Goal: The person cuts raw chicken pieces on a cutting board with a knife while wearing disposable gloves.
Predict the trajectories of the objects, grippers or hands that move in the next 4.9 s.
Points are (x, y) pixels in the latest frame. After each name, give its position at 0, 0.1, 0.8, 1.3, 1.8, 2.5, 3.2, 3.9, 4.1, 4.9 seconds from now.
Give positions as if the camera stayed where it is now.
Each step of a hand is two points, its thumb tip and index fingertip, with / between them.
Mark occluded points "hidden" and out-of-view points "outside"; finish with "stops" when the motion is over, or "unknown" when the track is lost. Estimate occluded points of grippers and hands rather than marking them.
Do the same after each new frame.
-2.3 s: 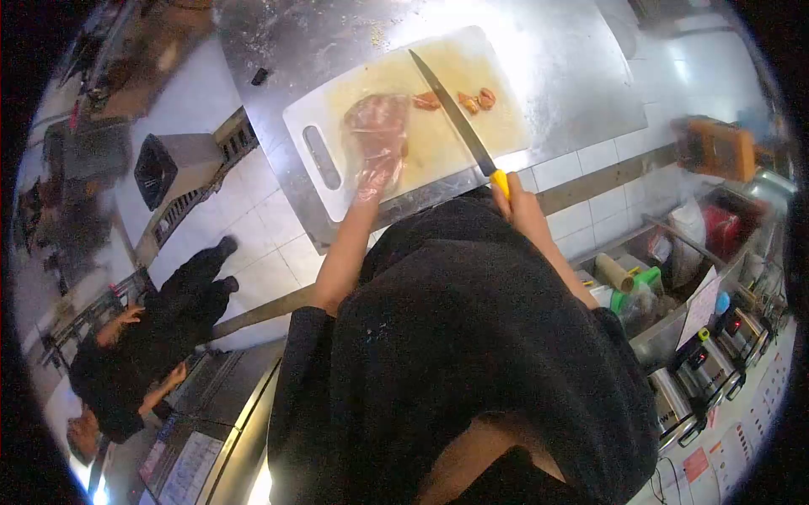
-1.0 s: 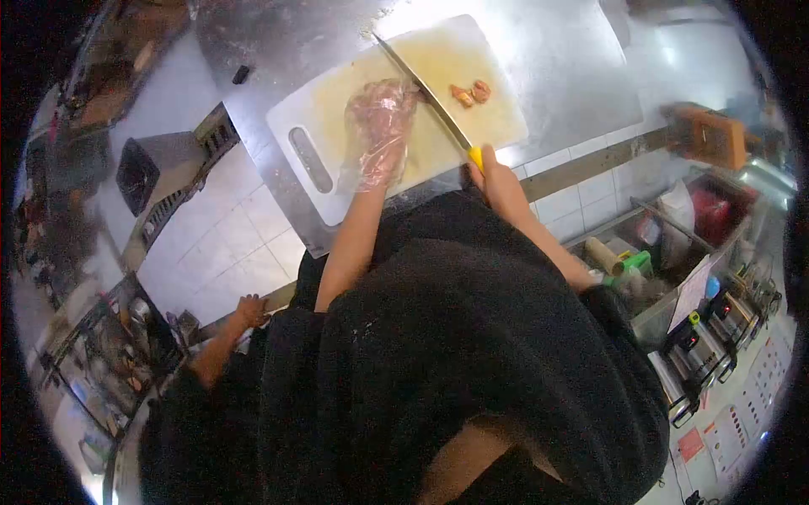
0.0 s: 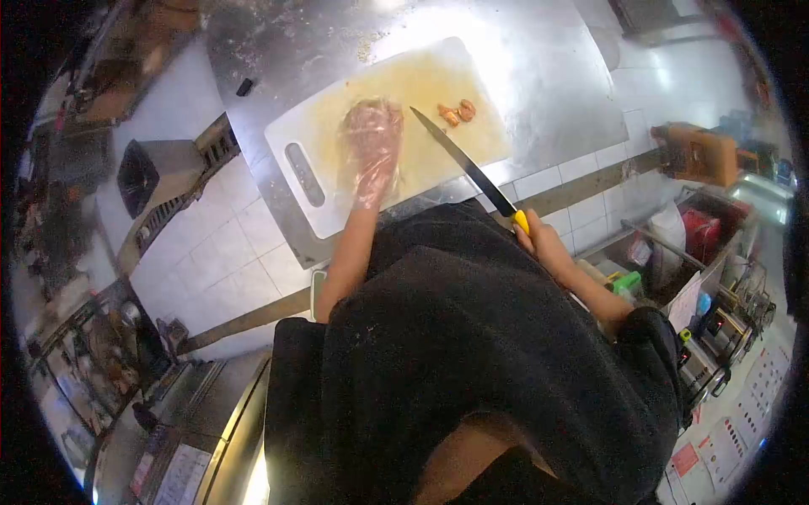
large knife with yellow handle: (478, 175) (478, 165) (510, 149) (505, 169) (510, 157) (476, 164) (420, 167) (374, 135) (395, 147) (432, 167)
small raw chicken piece: (397, 114) (396, 114) (415, 110) (428, 89) (416, 108) stops
large raw chicken piece: hidden hidden (367, 167) (367, 167) (367, 167) (378, 150) (373, 150) (369, 147) (369, 149) (344, 161)
left hand: (396, 115)/(385, 109) (394, 116)/(379, 108) (401, 95)/(407, 87) (420, 87)/(430, 79) (352, 114)/(348, 92) (385, 140)/(379, 142) (382, 153)/(374, 146) (382, 151)/(377, 144) (377, 154)/(373, 145) (346, 156)/(342, 150)
right hand: (515, 230)/(523, 220) (511, 217)/(519, 208) (541, 178)/(532, 196) (538, 201)/(526, 218) (540, 194)/(531, 209) (508, 196)/(505, 207) (456, 210)/(469, 203) (413, 176)/(425, 165) (435, 186)/(446, 175) (475, 212)/(485, 203)

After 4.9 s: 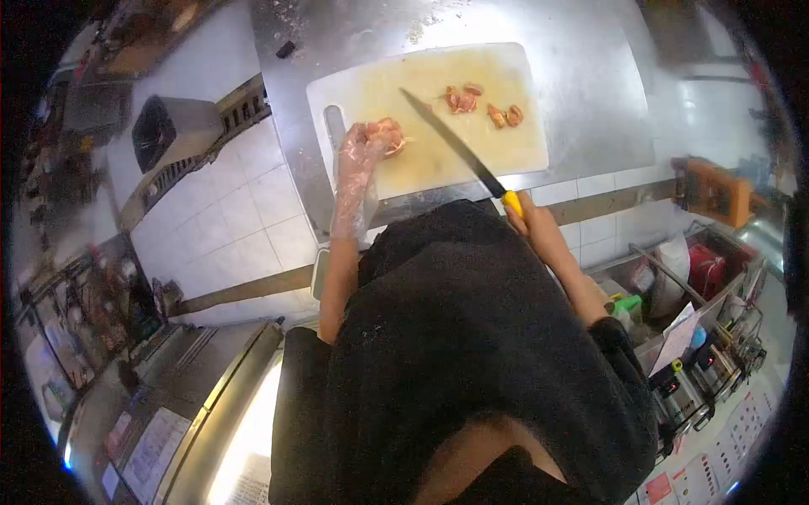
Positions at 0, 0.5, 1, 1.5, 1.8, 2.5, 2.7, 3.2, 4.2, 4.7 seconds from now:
large knife with yellow handle: (470, 159) (494, 151) (471, 149) (470, 145) (465, 143) (455, 143) (447, 137) (424, 126) (520, 174) (512, 167)
large raw chicken piece: (386, 138) (418, 120) (418, 119) (407, 115) (408, 121) (405, 119) (405, 119) (407, 117) (419, 120) (426, 109)
left hand: (389, 134)/(384, 127) (417, 160)/(431, 148) (419, 130)/(406, 122) (409, 116)/(407, 107) (397, 140)/(389, 137) (415, 136)/(416, 117) (416, 142)/(420, 126) (412, 136)/(412, 122) (426, 115)/(423, 117) (409, 94)/(408, 93)
right hand: (507, 211)/(517, 203) (521, 203)/(533, 200) (504, 200)/(516, 195) (502, 197)/(514, 192) (497, 195)/(507, 189) (499, 185)/(511, 177) (492, 177)/(504, 168) (468, 162)/(477, 149) (546, 229)/(555, 225) (541, 222)/(550, 218)

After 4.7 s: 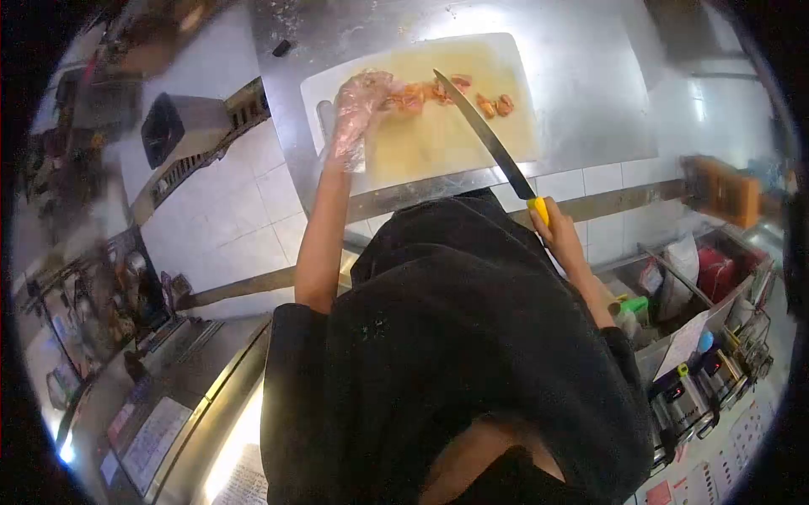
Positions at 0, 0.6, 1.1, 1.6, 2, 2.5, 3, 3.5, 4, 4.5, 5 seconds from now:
large knife with yellow handle: (502, 157) (479, 135) (449, 119) (427, 132) (426, 132) (443, 125) (447, 127) (425, 139) (412, 132) (393, 145) (361, 130)
large raw chicken piece: (406, 98) (396, 113) (400, 113) (402, 115) (405, 116) (404, 104) stops
raw chicken chunk: hidden hidden hidden hidden hidden (400, 137) (388, 135) (399, 135) (378, 139) stops
left hand: (391, 85)/(392, 84) (385, 158)/(390, 142) (404, 138)/(405, 105) (403, 145)/(405, 132) (405, 152)/(405, 137) (406, 145)/(402, 129) (409, 169)/(412, 146) (396, 139)/(396, 135) (381, 142)/(380, 166) (378, 158)/(377, 148) (380, 156)/(377, 141)
right hand: (532, 212)/(542, 209) (520, 183)/(529, 178) (506, 156)/(514, 147) (480, 156)/(489, 144) (481, 159)/(489, 142) (490, 161)/(502, 155) (489, 168)/(502, 164) (463, 182)/(476, 176) (451, 177)/(466, 171) (435, 182)/(450, 174) (405, 158)/(417, 148)

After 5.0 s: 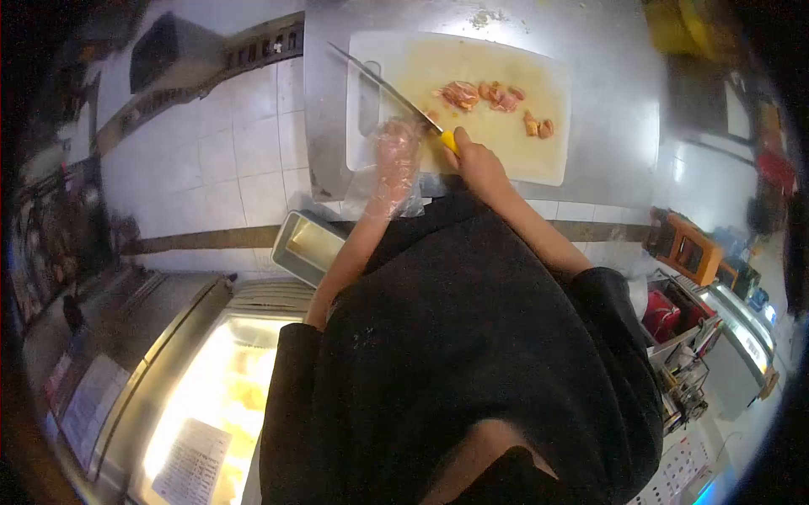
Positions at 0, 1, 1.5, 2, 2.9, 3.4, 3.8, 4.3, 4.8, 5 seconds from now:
large knife with yellow handle: (408, 106) (521, 178) (517, 173) (505, 161) (451, 130) (437, 119) (461, 140) (544, 138) (566, 161) (558, 156)
large raw chicken piece: (460, 95) (460, 95) (460, 95) (460, 95) (460, 95) (460, 95) (460, 95) (460, 95) (480, 100) (467, 98)
raw chicken chunk: (426, 121) (428, 130) (456, 114) (447, 113) (429, 121) (425, 122) hidden hidden hidden hidden
left hand: (417, 139)/(421, 123) (416, 141)/(410, 128) (463, 116)/(463, 115) (432, 137)/(429, 110) (422, 139)/(429, 122) (426, 134)/(423, 129) (398, 137)/(405, 119) (434, 123)/(431, 107) (493, 108)/(488, 73) (469, 108)/(475, 89)
right hand: (446, 149)/(460, 143) (536, 239)/(544, 237) (535, 234)/(542, 231) (527, 223)/(535, 217) (478, 183)/(491, 180) (468, 173)/(482, 166) (496, 194)/(506, 185) (548, 197)/(551, 200) (560, 216)/(559, 218) (555, 210)/(556, 213)

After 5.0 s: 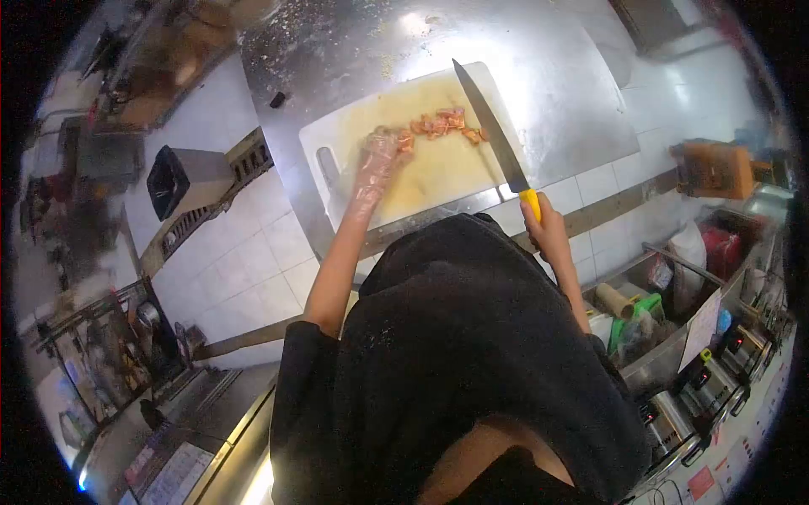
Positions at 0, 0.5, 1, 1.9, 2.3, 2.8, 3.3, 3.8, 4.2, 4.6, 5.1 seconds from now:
large knife with yellow handle: (503, 151) (485, 151) (478, 151) (464, 150) (424, 171) (421, 180) (426, 181) (437, 188) (451, 197) (449, 190) (420, 189)
large raw chicken piece: (402, 143) (386, 144) (384, 154) (400, 138) (396, 164) (400, 155) stops
left hand: (406, 151)/(402, 133) (395, 146)/(389, 146) (378, 180)/(366, 173) (386, 150)/(383, 144) (388, 185)/(380, 168) (396, 183)/(397, 171) (391, 174)/(388, 163) (386, 181)/(381, 169) (369, 177)/(357, 163) (390, 171)/(382, 163) (380, 192)/(377, 177)
right hand: (522, 203)/(530, 204) (508, 200)/(517, 200) (506, 200)/(515, 200) (493, 198)/(504, 192) (466, 214)/(480, 208) (460, 225)/(474, 220) (466, 226)/(477, 217) (478, 232)/(489, 224) (491, 240)/(502, 235) (486, 231)/(497, 226) (464, 229)/(474, 220)

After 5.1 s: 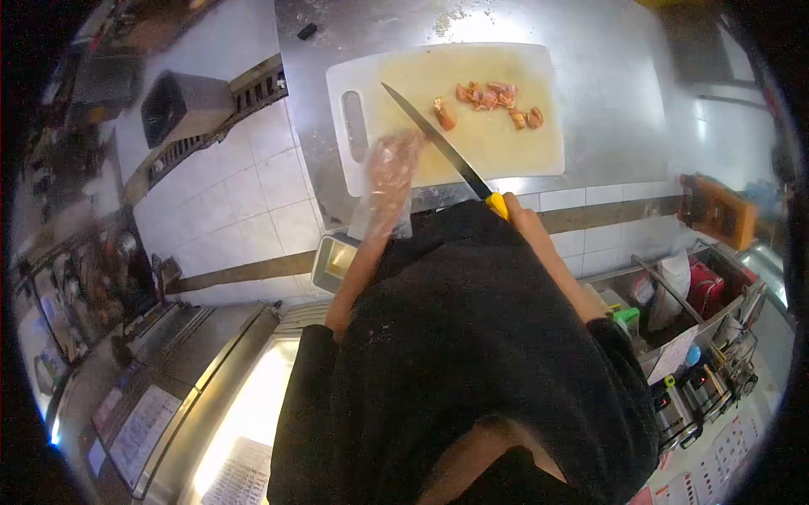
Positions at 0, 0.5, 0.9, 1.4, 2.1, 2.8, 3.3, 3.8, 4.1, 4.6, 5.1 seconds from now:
large knife with yellow handle: (455, 159) (444, 156) (416, 133) (489, 199) (516, 151) (542, 158) (534, 153) (464, 151) (477, 143) (474, 138) (495, 127)
large raw chicken piece: (444, 115) (444, 115) (444, 115) (444, 115) (444, 115) (444, 115) (436, 120) (425, 135) (427, 132) (427, 133) (430, 126)
raw chicken chunk with fat: (417, 136) (418, 140) (413, 138) (406, 137) (420, 128) (476, 93) stops
left hand: (410, 153)/(411, 136) (420, 147)/(420, 140) (416, 149)/(413, 143) (401, 147)/(395, 143) (433, 147)/(426, 135) (448, 97)/(450, 80) (442, 128)/(438, 113) (425, 141)/(424, 128) (430, 138)/(421, 125) (427, 143)/(417, 128) (432, 114)/(430, 111)
right hand: (493, 213)/(504, 206) (478, 205)/(491, 201) (451, 178)/(465, 169) (524, 250)/(537, 243) (533, 210)/(545, 209) (550, 218)/(560, 218) (545, 211)/(556, 210) (502, 205)/(514, 197) (509, 195)/(523, 191) (509, 186)/(521, 179) (524, 177)/(536, 175)

